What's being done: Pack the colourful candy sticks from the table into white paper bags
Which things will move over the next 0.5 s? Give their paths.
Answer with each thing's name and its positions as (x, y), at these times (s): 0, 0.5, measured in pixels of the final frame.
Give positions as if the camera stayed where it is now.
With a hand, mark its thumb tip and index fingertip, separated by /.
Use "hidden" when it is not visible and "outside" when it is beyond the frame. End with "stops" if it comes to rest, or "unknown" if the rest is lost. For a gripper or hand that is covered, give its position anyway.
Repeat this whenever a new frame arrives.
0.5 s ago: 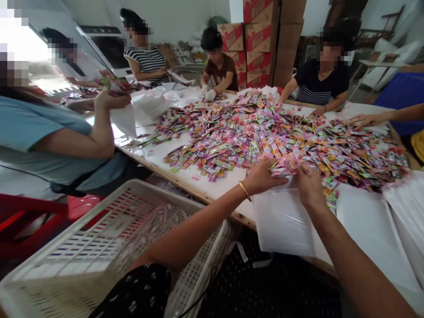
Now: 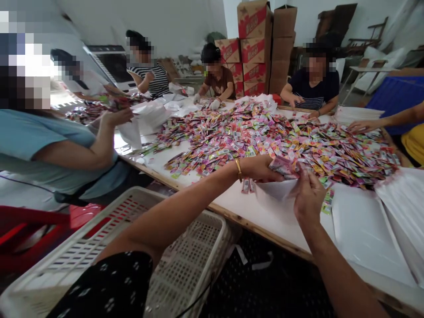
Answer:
white paper bag: (277, 188) (282, 196)
right hand: (304, 169)/(298, 163) (307, 176)/(298, 172)

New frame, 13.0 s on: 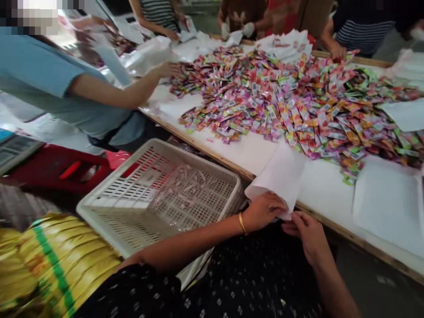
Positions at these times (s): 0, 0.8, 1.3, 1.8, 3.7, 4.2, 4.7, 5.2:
white paper bag: (278, 177) (307, 190) (309, 198) (303, 189) hidden hidden hidden hidden
left hand: (281, 207)/(286, 209) (237, 217)/(235, 221) (281, 213)/(294, 203) (281, 209)/(285, 206) (261, 122)/(263, 125) (299, 143)/(290, 138) (297, 164)/(294, 145) (298, 157)/(295, 152)

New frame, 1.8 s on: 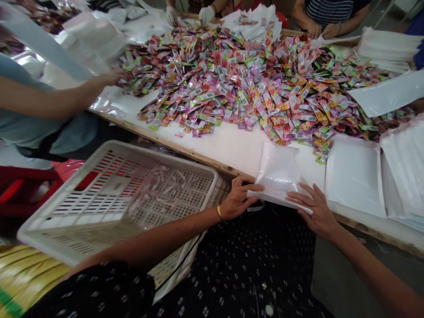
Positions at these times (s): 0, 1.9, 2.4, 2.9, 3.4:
left hand: (258, 198)/(263, 194) (232, 110)/(235, 114) (275, 130)/(266, 126) (274, 151)/(271, 133) (275, 144)/(272, 140)
right hand: (298, 210)/(287, 199) (299, 182)/(292, 182) (284, 139)/(285, 137) (279, 162)/(279, 155) (297, 151)/(301, 138)

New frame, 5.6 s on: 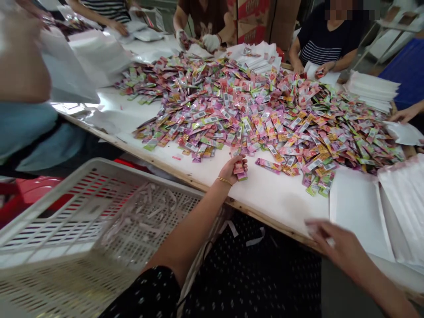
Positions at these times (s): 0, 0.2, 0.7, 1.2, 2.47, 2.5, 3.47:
white paper bag: (359, 210) (359, 210) (359, 210) (359, 210) (359, 210) (359, 210) (318, 228)
bunch of colourful candy sticks: (240, 168) (240, 168) (245, 172) (266, 179) (279, 186) (278, 186) hidden
left hand: (244, 158)/(244, 157) (243, 158)/(243, 158) (251, 167)/(249, 166) (279, 173)/(272, 176) (285, 177)/(287, 181) (283, 177)/(285, 180) unknown
right hand: (296, 210)/(295, 198) (272, 175)/(272, 156) (271, 184)/(272, 173) (268, 183)/(267, 177) (317, 183)/(310, 180) (327, 180)/(320, 177) (298, 186)/(296, 188)

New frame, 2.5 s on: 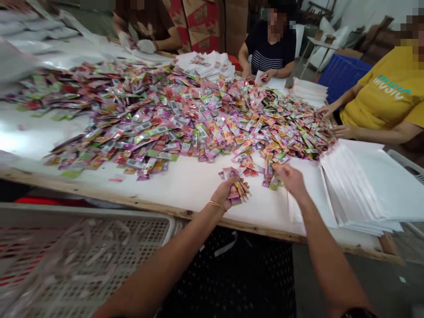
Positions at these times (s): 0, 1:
white paper bag: (311, 190) (270, 218)
right hand: (280, 173)/(276, 171) (251, 183)/(250, 186)

